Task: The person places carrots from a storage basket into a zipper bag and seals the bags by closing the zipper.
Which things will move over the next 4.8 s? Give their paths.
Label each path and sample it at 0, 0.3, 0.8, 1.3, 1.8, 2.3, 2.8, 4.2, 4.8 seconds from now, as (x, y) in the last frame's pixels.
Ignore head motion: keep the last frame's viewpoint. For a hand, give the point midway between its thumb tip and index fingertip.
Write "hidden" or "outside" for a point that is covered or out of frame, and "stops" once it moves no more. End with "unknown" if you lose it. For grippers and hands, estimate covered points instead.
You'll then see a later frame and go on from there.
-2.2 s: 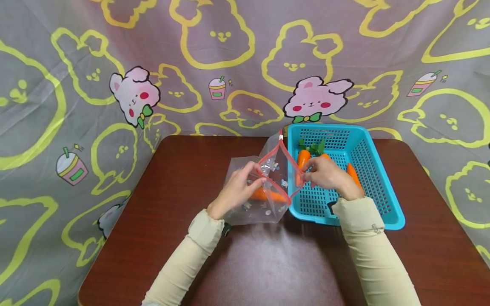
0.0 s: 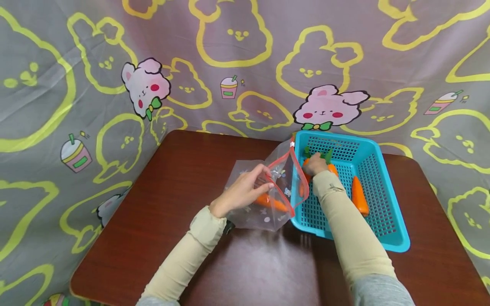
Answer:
orange carrot with green leaves: (306, 173) (307, 173) (308, 174) (310, 174) (313, 170) (319, 167) (325, 159) (309, 162) (305, 164)
right hand: (312, 160) (313, 161) (313, 161) (311, 159) (314, 154) (323, 148) (334, 138) (321, 150) (317, 154)

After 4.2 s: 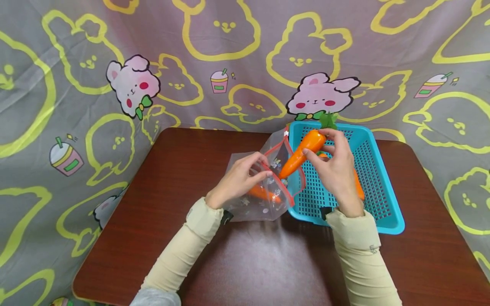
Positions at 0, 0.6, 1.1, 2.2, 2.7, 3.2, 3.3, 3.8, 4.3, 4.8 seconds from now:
orange carrot with green leaves: (302, 153) (299, 155) (294, 159) (290, 166) (280, 165) (274, 175) (273, 177) (266, 183) (263, 191) (263, 191)
right hand: (313, 140) (310, 145) (306, 150) (296, 158) (290, 161) (296, 175) (294, 178) (292, 184) (307, 174) (326, 160)

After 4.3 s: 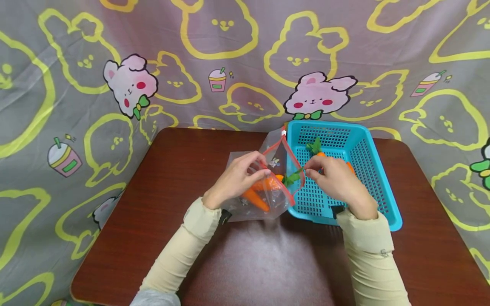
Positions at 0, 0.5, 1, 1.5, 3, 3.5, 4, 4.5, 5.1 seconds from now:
orange carrot with green leaves: (322, 157) (322, 157) (322, 157) (322, 157) (322, 157) (327, 175) (322, 172) (320, 173) (321, 179)
right hand: (306, 172) (325, 159) (327, 154) (330, 152) (322, 151) (321, 152) (320, 158) (319, 162) (321, 163)

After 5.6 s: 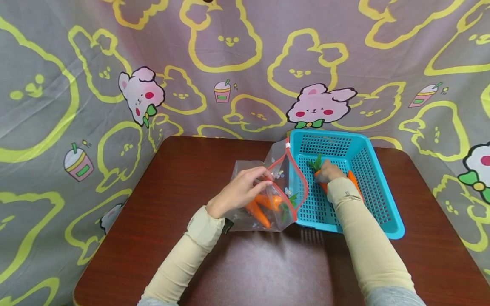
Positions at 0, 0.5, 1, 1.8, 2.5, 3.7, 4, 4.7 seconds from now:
orange carrot with green leaves: (322, 183) (323, 183) (323, 182) (323, 180) (323, 179) (323, 172) stops
right hand: (322, 172) (322, 172) (322, 170) (318, 168) (317, 163) (320, 154) (320, 153) (323, 149)

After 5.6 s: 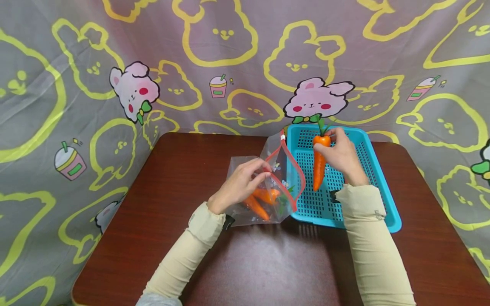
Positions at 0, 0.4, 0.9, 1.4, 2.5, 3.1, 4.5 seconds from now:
orange carrot with green leaves: (320, 161) (322, 156) (322, 153) (318, 149) (300, 154) (293, 157) (283, 164)
right hand: (322, 139) (327, 133) (330, 130) (329, 128) (312, 140) (307, 144) (293, 158)

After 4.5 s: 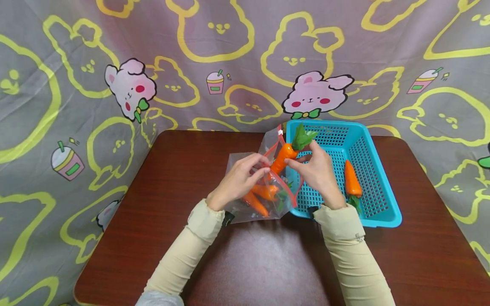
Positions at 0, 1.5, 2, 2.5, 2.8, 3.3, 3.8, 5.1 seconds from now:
orange carrot with green leaves: (282, 160) (278, 169) (267, 175) (257, 185) stops
right hand: (292, 154) (297, 167) (289, 182) (296, 174) (300, 170) (315, 160) (336, 146) (343, 174)

